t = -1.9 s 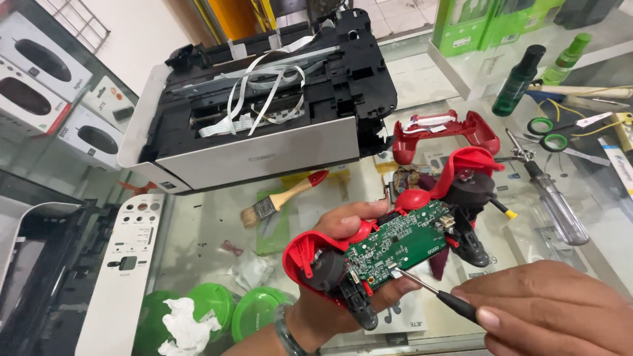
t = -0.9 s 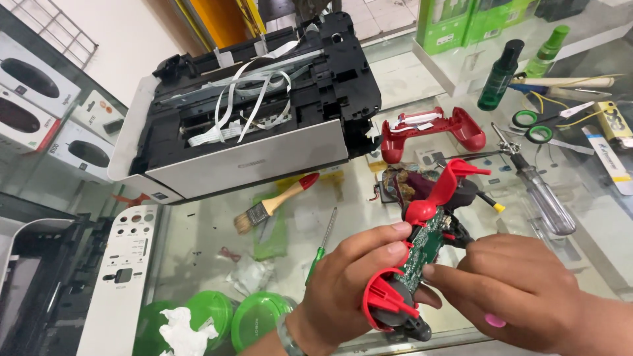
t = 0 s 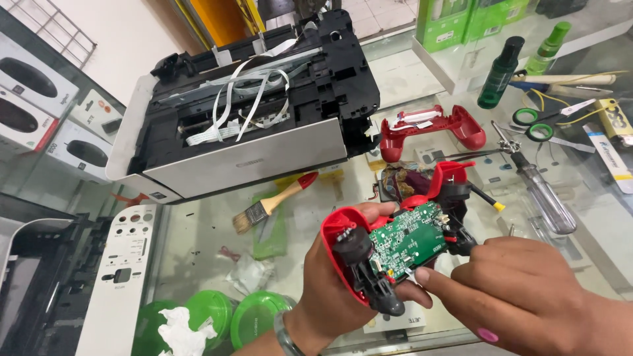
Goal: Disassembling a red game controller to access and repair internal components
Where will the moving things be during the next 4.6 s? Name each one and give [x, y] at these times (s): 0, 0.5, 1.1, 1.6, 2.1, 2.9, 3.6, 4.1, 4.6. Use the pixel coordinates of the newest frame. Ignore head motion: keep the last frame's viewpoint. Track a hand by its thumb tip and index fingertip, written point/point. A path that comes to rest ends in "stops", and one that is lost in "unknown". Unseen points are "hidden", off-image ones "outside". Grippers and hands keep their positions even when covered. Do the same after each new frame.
opened red game controller with green circuit board: [408, 242] [408, 238] [400, 229] [393, 224] [384, 218] [370, 210] [388, 225] [391, 228] [396, 239]
black precision screwdriver with pink cap: [487, 332] [482, 316] [477, 300] [460, 294] [446, 291] [427, 285] [444, 299] [438, 299] [446, 308]
left hand: [423, 304]/[372, 220] [414, 281]/[386, 206] [404, 270]/[366, 200] [402, 263]/[366, 196] [396, 257]/[353, 194] [379, 248]/[333, 188] [391, 270]/[346, 204] [390, 272]/[352, 203] [397, 289]/[353, 216]
right hand: [448, 310]/[420, 275] [444, 303]/[439, 283] [500, 330]/[500, 306] [481, 351]/[468, 305] [453, 345]/[438, 304] [423, 322]/[413, 294] outside/[434, 313] [447, 348]/[427, 312] [459, 354]/[443, 320]

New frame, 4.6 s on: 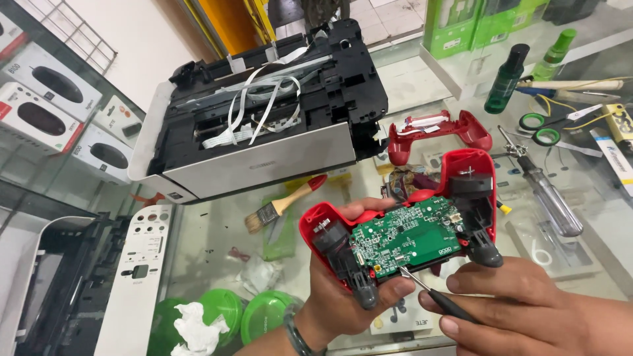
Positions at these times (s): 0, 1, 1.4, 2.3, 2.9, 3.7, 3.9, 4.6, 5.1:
opened red game controller with green circuit board: [404, 238] [393, 220] [403, 231] [400, 229] [395, 232] [394, 239] [397, 243] [422, 250] [423, 248]
black precision screwdriver with pink cap: [453, 308] [447, 284] [466, 291] [471, 292] [489, 325] [616, 263] [590, 219] [527, 184] [525, 191]
left hand: [405, 286]/[363, 216] [344, 253]/[352, 201] [350, 274]/[353, 221] [349, 271]/[352, 219] [338, 266]/[343, 222] [341, 276]/[342, 230] [343, 279]/[343, 235] [374, 284]/[372, 244] [376, 279]/[378, 240]
right hand: [465, 353]/[450, 319] [455, 319]/[434, 288] [494, 316]/[463, 300] [508, 333]/[463, 304] [489, 347]/[474, 330] outside/[592, 281] [556, 252]/[560, 232] [453, 269]/[518, 185] [455, 267]/[518, 187]

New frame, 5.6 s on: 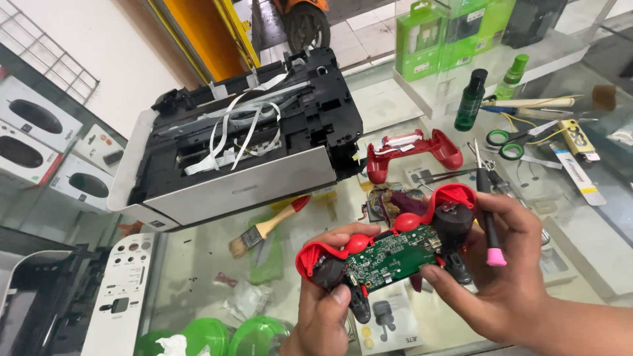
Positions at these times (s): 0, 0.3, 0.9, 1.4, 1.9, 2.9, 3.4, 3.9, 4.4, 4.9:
opened red game controller with green circuit board: [392, 259] [393, 251] [393, 238] [397, 242] [388, 237] [400, 210] [388, 250] [383, 240] stops
black precision screwdriver with pink cap: [486, 203] [482, 195] [478, 183] [477, 183] [468, 184] [457, 171] [443, 197] [469, 210] [484, 205] [483, 213]
left hand: [346, 284]/[349, 246] [349, 278]/[355, 238] [352, 264]/[346, 229] [336, 260]/[338, 217] [315, 245]/[327, 204] [373, 267]/[360, 234] [381, 256]/[383, 227] [367, 254]/[373, 225] [372, 258]/[377, 225] [373, 260]/[374, 230]
right hand: [432, 273]/[481, 201] [432, 263]/[476, 191] [433, 248]/[471, 176] [438, 253]/[471, 174] [459, 265]/[463, 171] [431, 209]/[430, 164] [446, 215]/[423, 185] [491, 203]/[475, 195] [502, 196]/[494, 196] [501, 205]/[493, 202]

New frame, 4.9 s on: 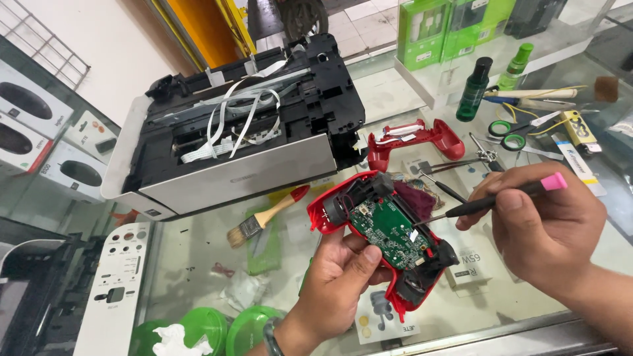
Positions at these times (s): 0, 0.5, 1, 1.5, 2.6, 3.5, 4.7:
opened red game controller with green circuit board: [389, 232] [382, 231] [379, 226] [376, 227] [371, 229] [373, 243] [398, 240]
black precision screwdriver with pink cap: [489, 203] [479, 203] [454, 191] [450, 191] [468, 235] [445, 203] [443, 207]
left hand: [376, 250]/[376, 220] [372, 249]/[377, 220] [366, 244]/[368, 213] [364, 245]/[371, 218] [359, 243]/[360, 208] [376, 250]/[371, 210] [374, 250]/[377, 206]
right hand: [508, 195]/[499, 192] [497, 201]/[490, 194] [472, 181]/[457, 182] [471, 177]/[455, 183] [492, 246]/[479, 232] [460, 231]/[436, 213] [419, 231]/[417, 209]

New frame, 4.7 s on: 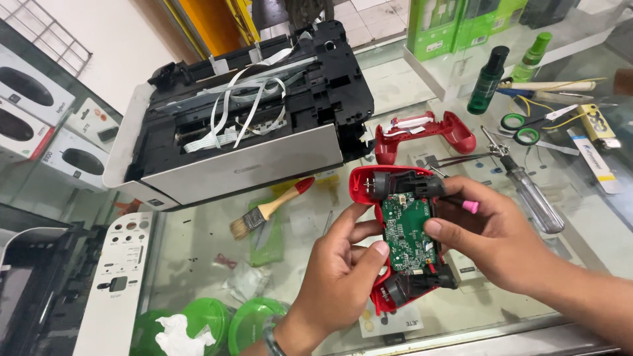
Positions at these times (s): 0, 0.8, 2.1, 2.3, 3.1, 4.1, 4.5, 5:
opened red game controller with green circuit board: [408, 234] [416, 242] [396, 227] [388, 213] [400, 220] [382, 209] stops
black precision screwdriver with pink cap: [455, 202] [453, 205] [446, 208] [449, 195] [465, 192] [432, 172] stops
left hand: [383, 244]/[387, 200] [389, 251]/[379, 205] [361, 221]/[370, 196] [351, 215]/[355, 186] [374, 245]/[358, 188] [359, 236]/[331, 183] [358, 236]/[337, 186] [358, 240]/[338, 189]
right hand: [429, 226]/[426, 203] [439, 226]/[413, 198] [462, 222]/[414, 198] [443, 237]/[416, 185] [464, 229]/[438, 187] [461, 258]/[435, 167] [463, 262]/[437, 168] [463, 264]/[437, 172]

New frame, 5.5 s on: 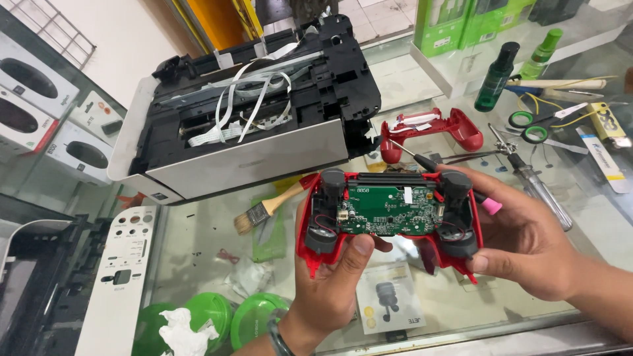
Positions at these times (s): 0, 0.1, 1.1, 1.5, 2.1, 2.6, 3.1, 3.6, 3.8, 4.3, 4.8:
opened red game controller with green circuit board: [389, 209] [389, 208] [395, 202] [393, 204] [390, 220] [384, 214] [375, 201] [371, 202] [371, 201] [371, 201] [367, 198]
black precision screwdriver with pink cap: [440, 171] [440, 171] [443, 166] [441, 168] [466, 194] [501, 260] [520, 215] [493, 270] [481, 274] [469, 274] [476, 259]
left hand: [365, 237]/[344, 187] [365, 237]/[344, 187] [370, 231]/[341, 175] [371, 233]/[349, 177] [390, 264]/[342, 177] [395, 252]/[361, 191] [388, 237]/[358, 187] [380, 239]/[354, 192] [377, 234]/[355, 193] [377, 236]/[357, 193] [372, 233]/[346, 190]
right hand: [470, 262]/[442, 169] [471, 262]/[443, 170] [477, 247]/[447, 164] [479, 250]/[444, 167] [500, 210]/[448, 174] [539, 286]/[536, 276] [563, 267]/[551, 241] [525, 305]/[510, 285] [514, 307]/[498, 286] [508, 310]/[480, 277] [517, 299]/[488, 264]

